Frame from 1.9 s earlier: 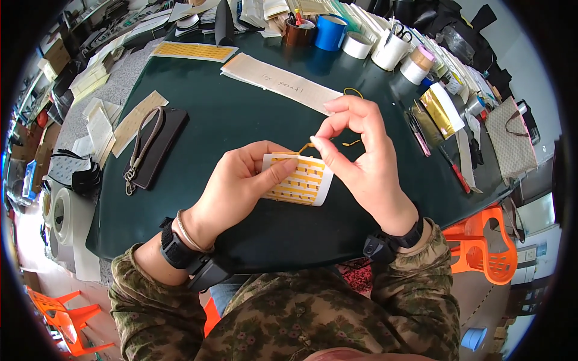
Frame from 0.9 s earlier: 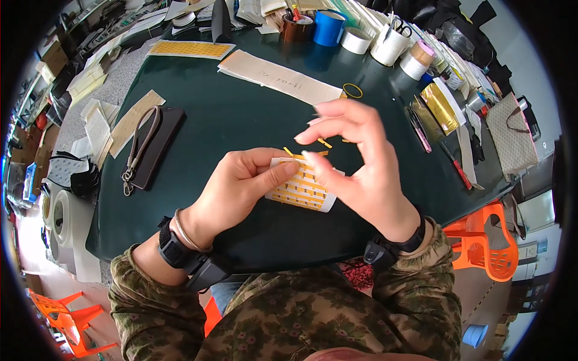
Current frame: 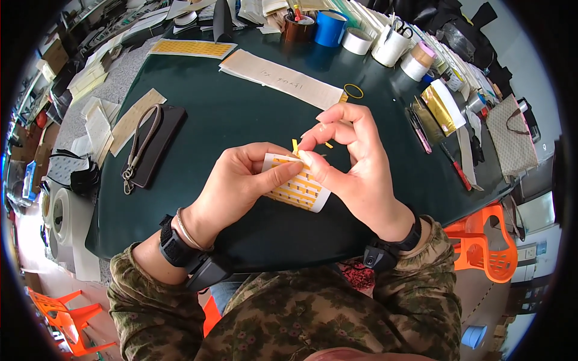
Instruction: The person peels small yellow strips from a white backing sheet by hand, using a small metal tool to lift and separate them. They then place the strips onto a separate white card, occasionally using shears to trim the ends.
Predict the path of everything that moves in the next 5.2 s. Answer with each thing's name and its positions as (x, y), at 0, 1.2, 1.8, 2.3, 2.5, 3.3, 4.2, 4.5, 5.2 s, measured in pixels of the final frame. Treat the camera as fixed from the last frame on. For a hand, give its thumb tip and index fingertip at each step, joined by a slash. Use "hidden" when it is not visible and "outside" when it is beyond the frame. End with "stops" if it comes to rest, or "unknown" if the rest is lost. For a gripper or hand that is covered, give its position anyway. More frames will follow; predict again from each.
white backing sheet with yellow strips: (296, 182) (283, 171) (276, 166) (278, 164) (276, 161) (297, 161) (304, 170) (300, 165) (289, 147)
left hand: (295, 168)/(299, 165) (292, 163)/(293, 156) (284, 151)/(288, 148) (282, 150)/(291, 146) (281, 147)/(290, 143) (282, 147)/(290, 144) (290, 160)/(293, 157) (286, 154)/(289, 149) (281, 154)/(283, 137)
right hand: (310, 158)/(324, 120) (318, 157)/(311, 147) (322, 146)/(316, 127) (321, 153)/(311, 130) (326, 141)/(316, 121) (316, 150)/(307, 135) (331, 133)/(326, 129) (321, 139)/(318, 122) (313, 148)/(318, 97)

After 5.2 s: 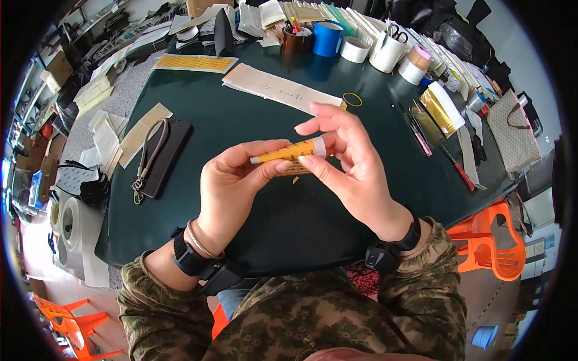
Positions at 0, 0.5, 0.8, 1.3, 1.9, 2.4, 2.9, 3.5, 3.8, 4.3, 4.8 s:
white backing sheet with yellow strips: (289, 157) (292, 176) (290, 169) (298, 171) (304, 190) (309, 194) (308, 185) (303, 186) (303, 186) (295, 183) (292, 183)
left hand: (282, 164)/(284, 147) (282, 169)/(282, 160) (280, 162)/(283, 155) (281, 161)/(287, 162) (292, 177)/(294, 180) (294, 174)/(300, 177) (290, 168)/(297, 165) (290, 174)/(293, 169) (289, 173)/(291, 167) (294, 175)/(297, 170) (290, 170)/(293, 167)
right hand: (312, 157)/(315, 108) (308, 161)/(308, 126) (310, 154)/(317, 122) (311, 150)/(317, 118) (306, 167)/(303, 135) (312, 166)/(317, 145) (325, 149)/(338, 113) (315, 166)/(314, 142) (312, 164)/(320, 138) (311, 163)/(323, 130) (321, 151)/(335, 113)

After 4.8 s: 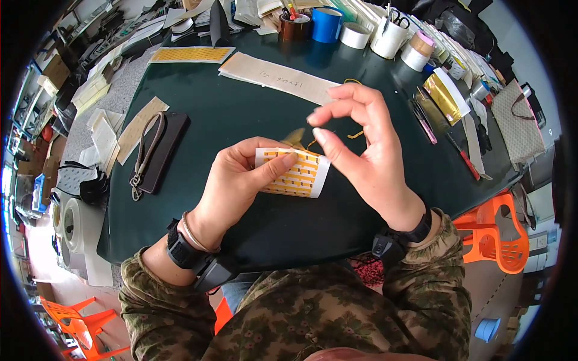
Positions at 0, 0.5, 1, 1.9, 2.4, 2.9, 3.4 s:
white backing sheet with yellow strips: (292, 172) (291, 175) (293, 176) (288, 155) (288, 147) (289, 154) (278, 153)
left hand: (289, 159)/(293, 155) (292, 162)/(291, 157) (294, 164)/(293, 158) (278, 139)/(284, 136) (271, 137)/(277, 136) (276, 143)/(276, 137) (278, 142)/(289, 135)
right hand: (322, 138)/(335, 97) (316, 152)/(309, 121) (312, 154)/(320, 129) (333, 118)/(346, 78) (312, 146)/(296, 116) (309, 143)/(297, 114) (326, 144)/(313, 127)

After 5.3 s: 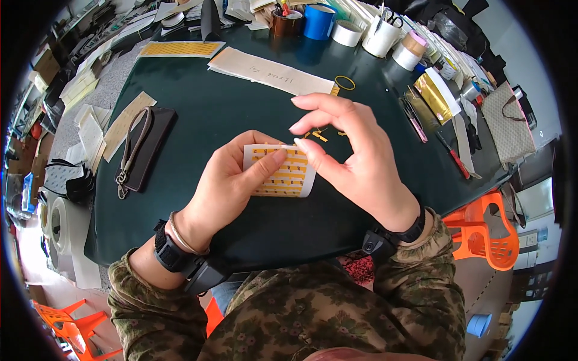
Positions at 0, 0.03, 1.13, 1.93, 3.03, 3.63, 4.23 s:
white backing sheet with yellow strips: (279, 171) (279, 168) (281, 172) (285, 175) (285, 184) (296, 171) (266, 152)
left hand: (280, 154)/(284, 154) (280, 153)/(284, 154) (281, 156)/(283, 154) (284, 161)/(289, 159) (283, 164)/(283, 165) (284, 154)/(289, 156) (242, 134)/(248, 133)
right hand: (312, 146)/(303, 114) (314, 144)/(304, 115) (306, 151)/(302, 141) (309, 147)/(306, 136) (302, 157)/(304, 157) (345, 114)/(342, 95) (412, 126)/(414, 114)

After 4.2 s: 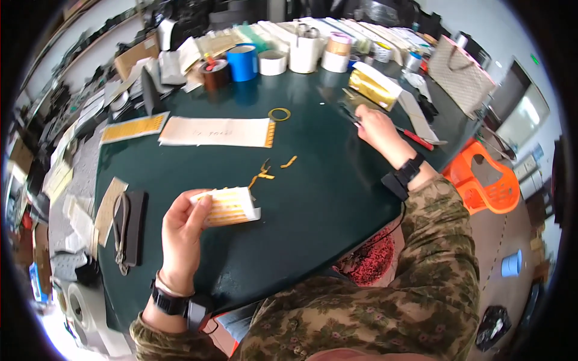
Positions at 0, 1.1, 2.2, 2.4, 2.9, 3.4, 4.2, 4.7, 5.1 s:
white backing sheet with yellow strips: (226, 206) (255, 220) (257, 223) (256, 222) (251, 205) (230, 198) (242, 208) (236, 187) (234, 177)
pink utility knife: (354, 118) (252, 187) (250, 203) (251, 202) (297, 153) (304, 161) stops
left hand: (201, 197)/(207, 194) (239, 213)/(244, 208) (243, 219)/(247, 212) (241, 217)/(246, 212) (235, 206)/(241, 193) (230, 211)/(224, 189) (231, 208)/(240, 202) (232, 197)/(231, 186) (232, 185)/(232, 171)
right hand: (362, 125)/(360, 114) (260, 194)/(247, 173) (257, 215)/(254, 196) (258, 211)/(255, 193) (302, 148)/(296, 128) (248, 195)/(236, 153) (255, 203)/(245, 162) (257, 170)/(254, 124) (246, 169)/(243, 118)

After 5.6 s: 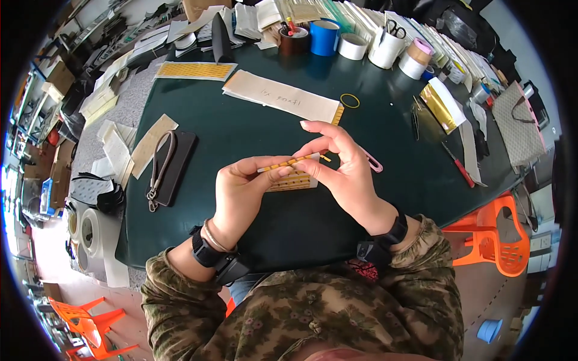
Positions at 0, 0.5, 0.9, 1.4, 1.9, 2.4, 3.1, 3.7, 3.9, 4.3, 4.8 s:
white backing sheet with yellow strips: (290, 173) (293, 169) (295, 170) (296, 168) (299, 164) (294, 173) (304, 177) (296, 180) (296, 172) (293, 170) (294, 175)
long yellow strip: hidden hidden hidden hidden hidden hidden (311, 147) (315, 149) (337, 127) (300, 143) (300, 143)
left hand: (285, 171)/(286, 160) (276, 159)/(280, 154) (274, 154)/(281, 152) (277, 156)/(285, 151) (279, 157)/(287, 154) (288, 169)/(288, 165) (291, 168)/(300, 158) (291, 167)/(299, 161) (287, 163)/(298, 158) (281, 162)/(287, 158) (287, 164)/(291, 163)
right hand: (302, 164)/(307, 125) (314, 151)/(315, 128) (322, 147)/(321, 124) (323, 148)/(325, 123) (329, 142)/(330, 115) (302, 165)/(298, 159) (323, 145)/(319, 143) (338, 138)/(324, 141) (365, 128)/(348, 126) (313, 162)/(300, 153) (309, 165)/(298, 152)

